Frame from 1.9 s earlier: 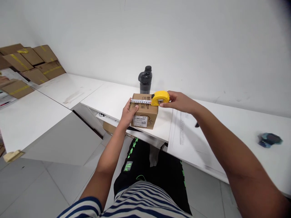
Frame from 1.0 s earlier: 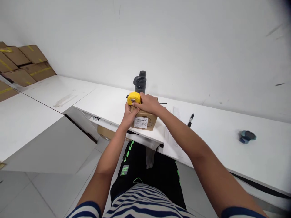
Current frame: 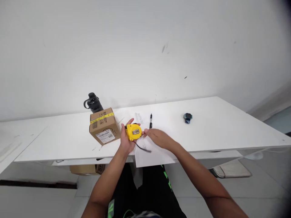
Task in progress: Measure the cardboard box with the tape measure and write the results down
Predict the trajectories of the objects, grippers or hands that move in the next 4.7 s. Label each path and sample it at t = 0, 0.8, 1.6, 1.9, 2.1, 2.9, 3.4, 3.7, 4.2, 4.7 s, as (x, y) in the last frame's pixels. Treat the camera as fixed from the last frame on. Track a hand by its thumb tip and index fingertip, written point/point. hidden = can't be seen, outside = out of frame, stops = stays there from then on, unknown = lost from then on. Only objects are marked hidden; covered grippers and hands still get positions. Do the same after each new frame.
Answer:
yellow tape measure: (134, 132) (132, 120) (132, 119) (132, 119) (133, 121) (134, 122) (135, 123) (136, 123) (133, 122) (132, 123)
left hand: (122, 122)/(133, 119) (122, 114)/(131, 115) (123, 113)/(131, 115) (128, 115)/(132, 115) (128, 115)/(132, 116) (131, 114)/(133, 117) stops
right hand: (143, 129)/(142, 137) (146, 115)/(148, 116) (143, 119)/(143, 120) (143, 121)/(144, 123) (143, 121)/(143, 123) (144, 121)/(144, 123) stops

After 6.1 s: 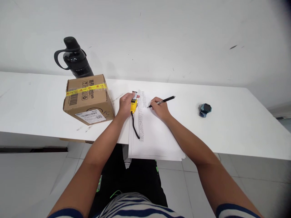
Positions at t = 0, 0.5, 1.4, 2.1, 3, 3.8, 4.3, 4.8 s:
yellow tape measure: (134, 105) (135, 107) (136, 107) (113, 182) (52, 84) (80, 91) (119, 95) (72, 114)
small cardboard box with yellow tape: (89, 99) (89, 99) (89, 99) (89, 99) (89, 99) (89, 99) (89, 99) (95, 127)
black pen: (162, 102) (156, 107) (147, 110) (135, 114) (130, 128) stops
left hand: (136, 92)/(135, 98) (137, 95)/(136, 98) (137, 99)/(135, 99) (103, 167)/(114, 155) (67, 112)/(74, 102) (75, 104)/(72, 92) (76, 104)/(73, 95) (103, 132)/(81, 122)
right hand: (152, 104)/(152, 106) (145, 102)/(145, 102) (137, 109)/(138, 101) (136, 112)/(133, 102) (44, 98)/(59, 77) (82, 104)/(85, 86) (114, 106)/(122, 92) (70, 126)/(76, 106)

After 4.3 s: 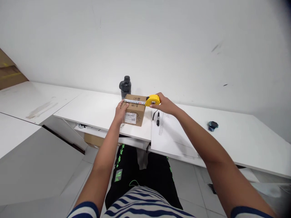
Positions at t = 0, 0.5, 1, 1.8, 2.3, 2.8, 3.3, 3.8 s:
yellow tape measure: (153, 101) (132, 105) (129, 96) (155, 114) (141, 104) (133, 95) (124, 110) (122, 108)
small cardboard box with yellow tape: (135, 110) (136, 117) (137, 117) (137, 117) (137, 117) (127, 120) (132, 124) (134, 123)
left hand: (128, 104)/(124, 100) (142, 119)/(128, 114) (129, 108)/(125, 104) (133, 108)/(130, 103) (131, 108)/(129, 103) (118, 124)/(113, 113) (121, 119)/(116, 112) (122, 119)/(117, 111)
right hand: (151, 106)/(154, 100) (132, 110)/(132, 103) (127, 100)/(132, 96) (151, 118)/(157, 113) (138, 108)/(144, 103) (129, 97)/(134, 95) (123, 115)/(124, 108) (122, 114)/(123, 107)

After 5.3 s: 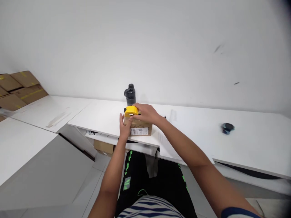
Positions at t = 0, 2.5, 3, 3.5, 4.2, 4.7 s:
yellow tape measure: (131, 111) (181, 117) (181, 117) (181, 117) (181, 128) (181, 128)
right hand: (132, 116)/(132, 108) (181, 109)/(181, 115) (182, 108)/(185, 114) (181, 109)/(184, 115) (181, 111)/(182, 116) (180, 111)/(181, 117)

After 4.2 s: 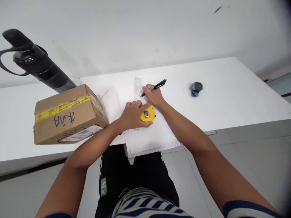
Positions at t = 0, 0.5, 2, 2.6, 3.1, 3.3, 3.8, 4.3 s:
yellow tape measure: (147, 114) (148, 117) (148, 118) (148, 118) (147, 121) (148, 127) hidden hidden
black pen: (154, 88) (154, 88) (155, 87) (155, 87) (143, 93) (143, 99) (138, 113) (138, 113)
left hand: (151, 123)/(150, 106) (152, 129)/(153, 110) (152, 128)/(155, 110) (152, 129)/(155, 111) (151, 130)/(152, 111) (157, 136)/(151, 114) unknown
right hand: (143, 87)/(146, 94) (143, 87)/(144, 95) (145, 88)/(149, 95) (145, 88)/(148, 95) (147, 89)/(143, 83) (149, 92)/(144, 87) (135, 93)/(136, 91) unknown

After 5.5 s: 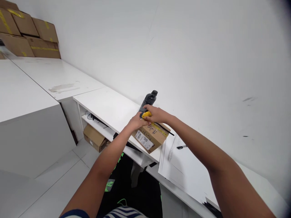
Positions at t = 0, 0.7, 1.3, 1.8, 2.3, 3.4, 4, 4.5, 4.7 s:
yellow tape measure: (146, 116) (166, 129) (178, 134) (181, 135) (189, 136) (190, 149) (185, 145) (202, 139) (210, 144)
small cardboard box with yellow tape: (151, 134) (151, 134) (151, 134) (151, 134) (158, 135) (160, 138) (160, 138) (159, 139) (149, 146)
left hand: (150, 125)/(142, 113) (151, 120)/(150, 120) (150, 119)/(147, 120) (150, 116)/(145, 117) (149, 121)/(139, 116) (154, 122)/(155, 121) (155, 122)/(155, 121) (153, 127)/(147, 129) (139, 133)/(135, 135)
right hand: (146, 118)/(143, 109) (165, 132)/(161, 122) (175, 138)/(174, 123) (175, 138)/(179, 128) (182, 138)/(188, 131) (185, 151)/(189, 145) (180, 147)/(184, 141) (195, 140)/(204, 135) (203, 143)/(212, 137)

